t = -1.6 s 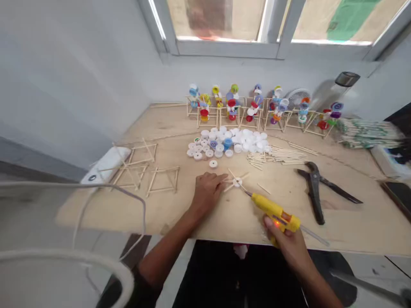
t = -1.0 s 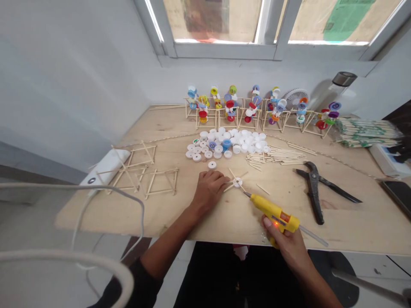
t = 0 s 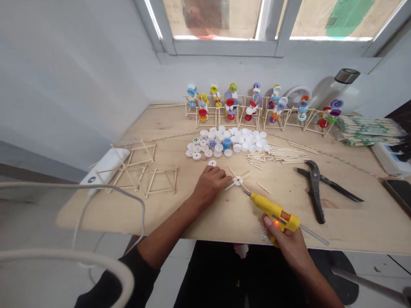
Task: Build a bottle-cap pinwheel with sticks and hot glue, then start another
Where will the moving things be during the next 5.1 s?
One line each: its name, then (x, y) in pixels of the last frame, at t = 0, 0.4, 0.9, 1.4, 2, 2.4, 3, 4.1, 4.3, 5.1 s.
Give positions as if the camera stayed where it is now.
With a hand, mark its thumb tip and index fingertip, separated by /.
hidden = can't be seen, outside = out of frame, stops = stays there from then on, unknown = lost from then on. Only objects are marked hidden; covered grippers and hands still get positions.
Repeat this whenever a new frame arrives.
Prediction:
yellow hot glue gun: (275, 212) (276, 212) (276, 213) (275, 214) (276, 214) (275, 214) (275, 213) (318, 218) (321, 219) (279, 216)
short wooden stick: (264, 187) (264, 187) (264, 187) (264, 187) (264, 187) (264, 187) (264, 187) hidden hidden (224, 193)
left hand: (228, 180)/(230, 181) (229, 180)/(230, 181) (229, 180)/(230, 181) (229, 180)/(230, 181) (229, 181)/(231, 181) (229, 182)/(229, 182) (220, 184)/(224, 180) (269, 191)/(265, 193) (271, 194)/(268, 196) (228, 199)/(226, 196)
right hand: (264, 218)/(263, 214) (264, 218)/(262, 213) (264, 219)/(262, 218) (264, 219)/(261, 216) (265, 219)/(262, 214) (264, 220)/(262, 215) (265, 220)/(263, 215) (303, 221)/(296, 226) (306, 221)/(300, 225) (265, 223)/(264, 219)

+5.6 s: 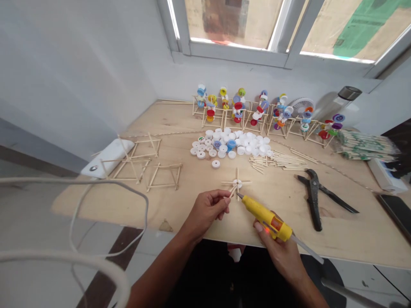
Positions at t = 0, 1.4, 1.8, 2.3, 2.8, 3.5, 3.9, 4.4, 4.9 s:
yellow hot glue gun: (268, 219) (266, 218) (264, 219) (284, 216) (280, 211) (270, 203) stops
short wooden stick: (231, 194) (233, 197) (232, 196) (226, 180) (228, 186) stops
left hand: (233, 199)/(233, 197) (234, 202)/(234, 199) (234, 202)/(234, 198) (221, 180)/(222, 181) (225, 191)/(226, 194) (224, 188)/(225, 191) stops
right hand: (255, 225)/(255, 219) (255, 225)/(257, 228) (254, 225)/(256, 228) (271, 220)/(271, 219) (268, 215)/(266, 211) (263, 208)/(261, 204) stops

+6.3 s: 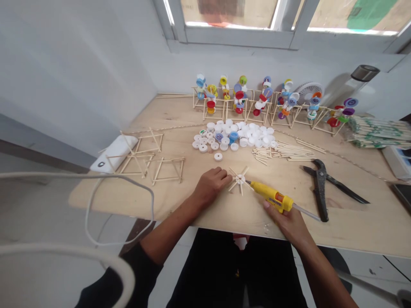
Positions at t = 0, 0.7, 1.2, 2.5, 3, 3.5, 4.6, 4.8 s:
yellow hot glue gun: (272, 196) (272, 197) (272, 196) (288, 202) (291, 204) (288, 204) (294, 200) (299, 200)
white bottle-cap wheel with stick spokes: (240, 179) (241, 179) (241, 180) (244, 181) (245, 187) stops
left hand: (229, 179)/(228, 183) (229, 180)/(228, 182) (230, 181)/(229, 183) (220, 189)/(227, 177) (233, 196)/(239, 189) (243, 204)/(246, 190) (243, 174)/(244, 177) (258, 164)/(258, 167)
right hand: (264, 201)/(263, 196) (264, 201)/(264, 197) (264, 202)/(263, 196) (276, 207)/(273, 202) (278, 208)/(275, 203) (277, 208)/(274, 203) (285, 204)/(281, 201) (289, 202)/(287, 200)

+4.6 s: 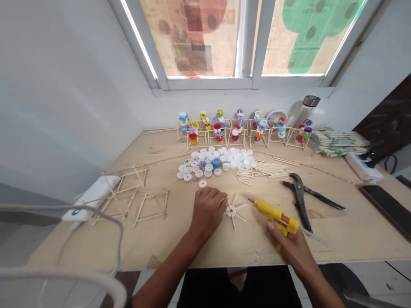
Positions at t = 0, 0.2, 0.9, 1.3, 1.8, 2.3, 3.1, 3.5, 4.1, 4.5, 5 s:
yellow hot glue gun: (276, 217) (280, 216) (284, 214) (284, 214) (282, 216) (263, 239) (259, 248) (258, 246) stops
short wooden stick: hidden hidden hidden hidden (217, 210) (219, 222) (223, 230) stops
left hand: (225, 199)/(228, 201) (240, 186)/(241, 189) (243, 182)/(245, 183) (236, 182)/(238, 182) (211, 209)/(212, 213) (222, 225)/(223, 223) (224, 234)/(226, 231) stops
right hand: (267, 223)/(266, 220) (271, 221)/(272, 218) (274, 218)/(273, 220) (273, 219)/(275, 220) (271, 222)/(272, 224) (253, 249)/(257, 254) (251, 257)/(260, 264) (250, 254)/(260, 263) stops

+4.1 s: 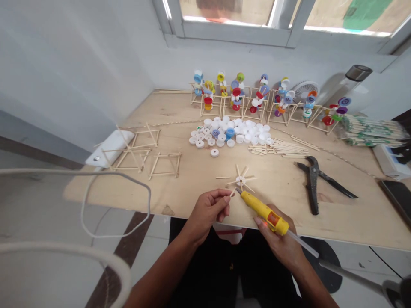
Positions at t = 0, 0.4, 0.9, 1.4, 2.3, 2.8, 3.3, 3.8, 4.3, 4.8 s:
yellow hot glue gun: (265, 213) (267, 212) (264, 213) (274, 206) (281, 203) (281, 204) (279, 202) stops
short wooden stick: (231, 194) (231, 194) (231, 194) (231, 192) (233, 183) stops
left hand: (233, 198)/(234, 196) (233, 197)/(234, 195) (233, 197)/(234, 195) (233, 194)/(233, 195) (228, 186)/(231, 187) (230, 187)/(231, 188) (230, 187)/(231, 189) (229, 187)/(230, 190) (229, 187)/(231, 189) (232, 190)/(235, 184)
right hand: (256, 219)/(265, 227) (257, 217)/(266, 226) (256, 218)/(264, 226) (263, 212)/(262, 211) (269, 206)/(269, 205) (270, 206)/(268, 202) stops

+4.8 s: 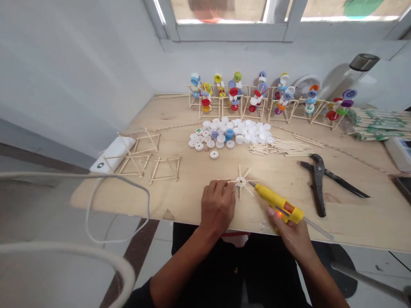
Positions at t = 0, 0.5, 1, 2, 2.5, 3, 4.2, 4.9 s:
yellow hot glue gun: (279, 204) (279, 204) (279, 205) (284, 207) (272, 212) (266, 214) stops
short wooden stick: (223, 180) hidden hidden (228, 183) (229, 187) (231, 191) stops
left hand: (233, 193)/(235, 186) (233, 194)/(240, 184) (230, 193)/(239, 183) (225, 186)/(226, 189) (227, 192)/(228, 190) (230, 194)/(232, 193) stops
right hand: (269, 208)/(267, 203) (268, 208)/(266, 203) (268, 210)/(267, 204) (271, 211)/(270, 206) (264, 218)/(262, 214) (256, 219)/(264, 227) (255, 220)/(263, 229) (255, 220)/(264, 230)

